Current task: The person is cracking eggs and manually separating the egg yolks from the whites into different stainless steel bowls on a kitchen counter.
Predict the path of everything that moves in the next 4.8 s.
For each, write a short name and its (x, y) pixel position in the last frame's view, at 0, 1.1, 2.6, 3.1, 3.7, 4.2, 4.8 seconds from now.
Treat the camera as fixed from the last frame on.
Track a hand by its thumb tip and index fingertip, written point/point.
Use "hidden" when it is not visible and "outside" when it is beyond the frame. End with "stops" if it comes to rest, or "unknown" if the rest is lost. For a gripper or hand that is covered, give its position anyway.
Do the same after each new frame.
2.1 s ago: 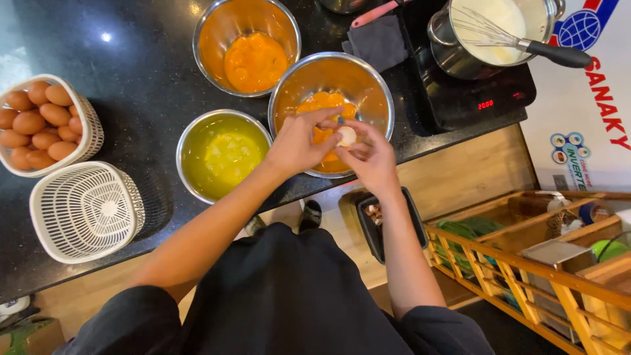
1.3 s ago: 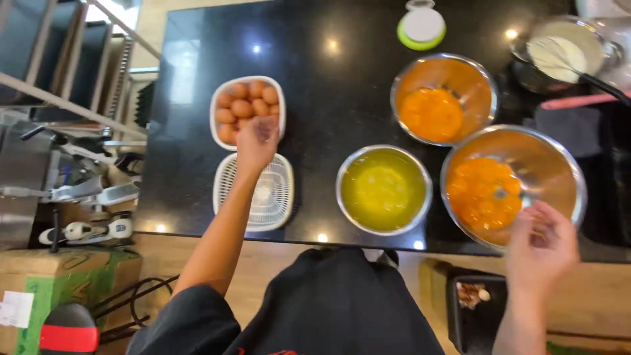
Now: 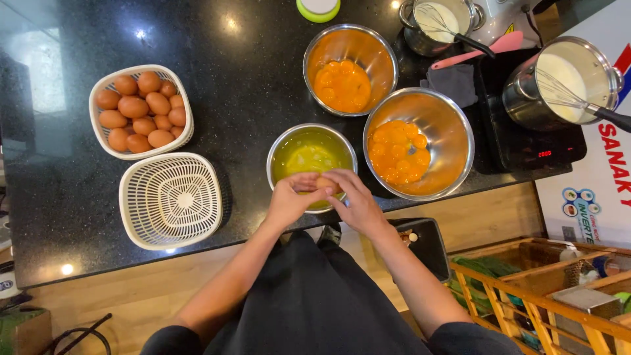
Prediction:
brown egg: (326, 184) (322, 181) (327, 169) (331, 170) (319, 169) (323, 171) (327, 165)
left hand: (328, 191)/(319, 177) (317, 188)/(313, 171) (313, 182)/(311, 164) (311, 180)/(309, 163) (304, 179)/(298, 161) (314, 183)/(312, 165) (319, 176)/(312, 159)
right hand: (325, 198)/(327, 173) (322, 189)/(327, 171) (340, 175)/(342, 156) (353, 173)/(357, 157) (337, 176)/(340, 161) (333, 175)/(336, 161) (338, 172)/(344, 158)

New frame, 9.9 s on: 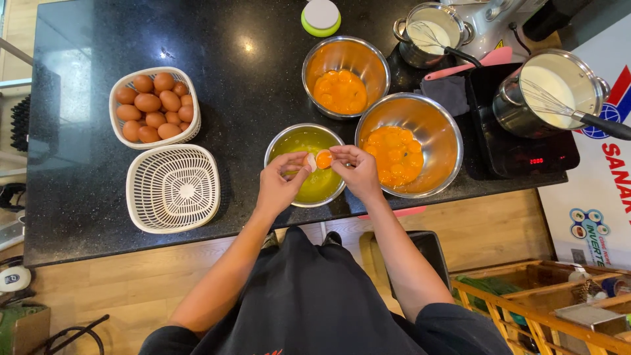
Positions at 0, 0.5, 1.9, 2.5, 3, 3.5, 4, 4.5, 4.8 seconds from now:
brown egg: (318, 160) (314, 164) (309, 151) hidden hidden hidden hidden hidden hidden
brown egg: hidden hidden hidden hidden hidden hidden (324, 181) (339, 176) (333, 173)
left hand: (309, 168)/(306, 155) (310, 169)/(307, 158) (302, 152)/(297, 142) (175, 117)/(166, 115) (166, 135)/(163, 128) (174, 129)/(162, 123) (321, 188)/(317, 166) (317, 180)/(309, 160) (312, 178)/(311, 164)
right hand: (332, 162)/(332, 151) (325, 166)/(323, 154) (322, 159)/(322, 144) (437, 207)/(437, 188) (487, 230)/(491, 225) (429, 191)/(434, 183) (324, 199)/(327, 171) (334, 188)/(342, 169) (327, 182)/(334, 162)

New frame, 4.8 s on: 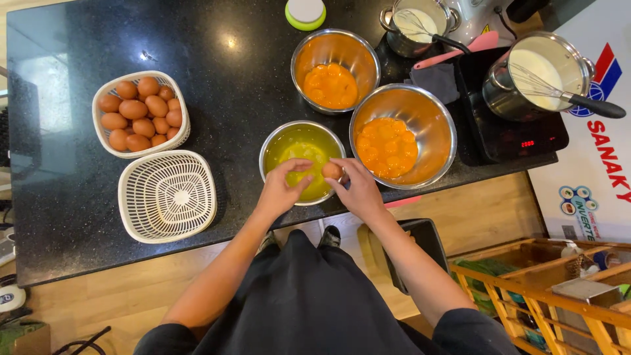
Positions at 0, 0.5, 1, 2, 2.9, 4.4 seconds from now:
brown egg: (332, 171) (313, 170) (314, 171) (310, 156) (310, 155) (318, 149)
left hand: (312, 178)/(310, 163) (308, 177)/(306, 161) (306, 176)/(302, 162) (293, 162)/(294, 152) (292, 159)/(292, 148) (308, 155)/(309, 138)
right hand: (327, 180)/(333, 160) (314, 178)/(319, 164) (313, 177)/(315, 163) (330, 160)/(327, 144) (322, 171)/(324, 149) (323, 166)/(325, 142)

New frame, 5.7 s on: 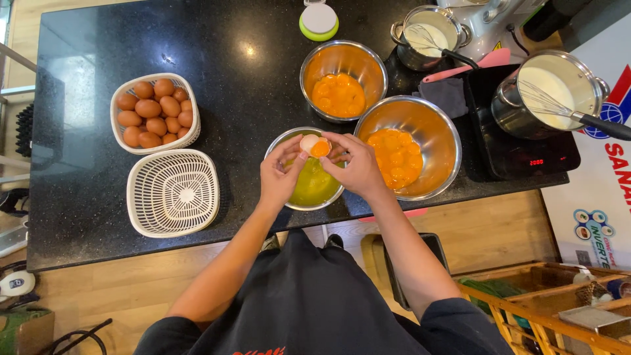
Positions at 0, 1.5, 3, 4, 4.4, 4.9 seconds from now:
brown egg: (315, 147) (309, 148) (456, 167) hidden hidden hidden
left hand: (306, 155)/(302, 137) (295, 150)/(292, 135) (445, 164)/(441, 147) (258, 166)/(253, 166) (195, 201)/(200, 213) (163, 221)/(176, 235)
right hand: (322, 160)/(322, 135) (322, 168)/(326, 149) (442, 176)/(458, 155) (330, 192)/(334, 197) (329, 184)/(325, 188) (324, 186)/(321, 189)

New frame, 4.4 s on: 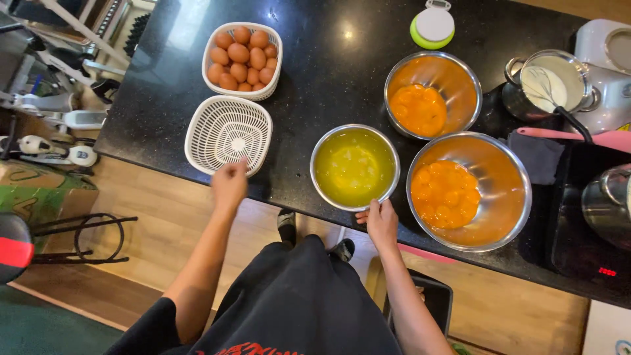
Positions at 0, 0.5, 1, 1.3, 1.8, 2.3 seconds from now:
steel bowl of egg whites: (355, 168) (356, 167) (339, 155) (304, 143) (271, 134) (228, 104)
empty white plastic basket: (229, 136) (230, 138) (195, 141) (156, 137) (178, 130) (186, 92)
left hand: (244, 158)/(244, 171) (211, 164)/(216, 181) (167, 168)/(171, 180) (131, 167)/(140, 182) (143, 156)/(154, 171) (135, 100)/(141, 118)
right hand: (373, 198)/(368, 200) (368, 198)/(363, 199) (346, 189)/(340, 191) (313, 175)/(310, 179) (278, 162)/(271, 168) (204, 141)/(202, 139)

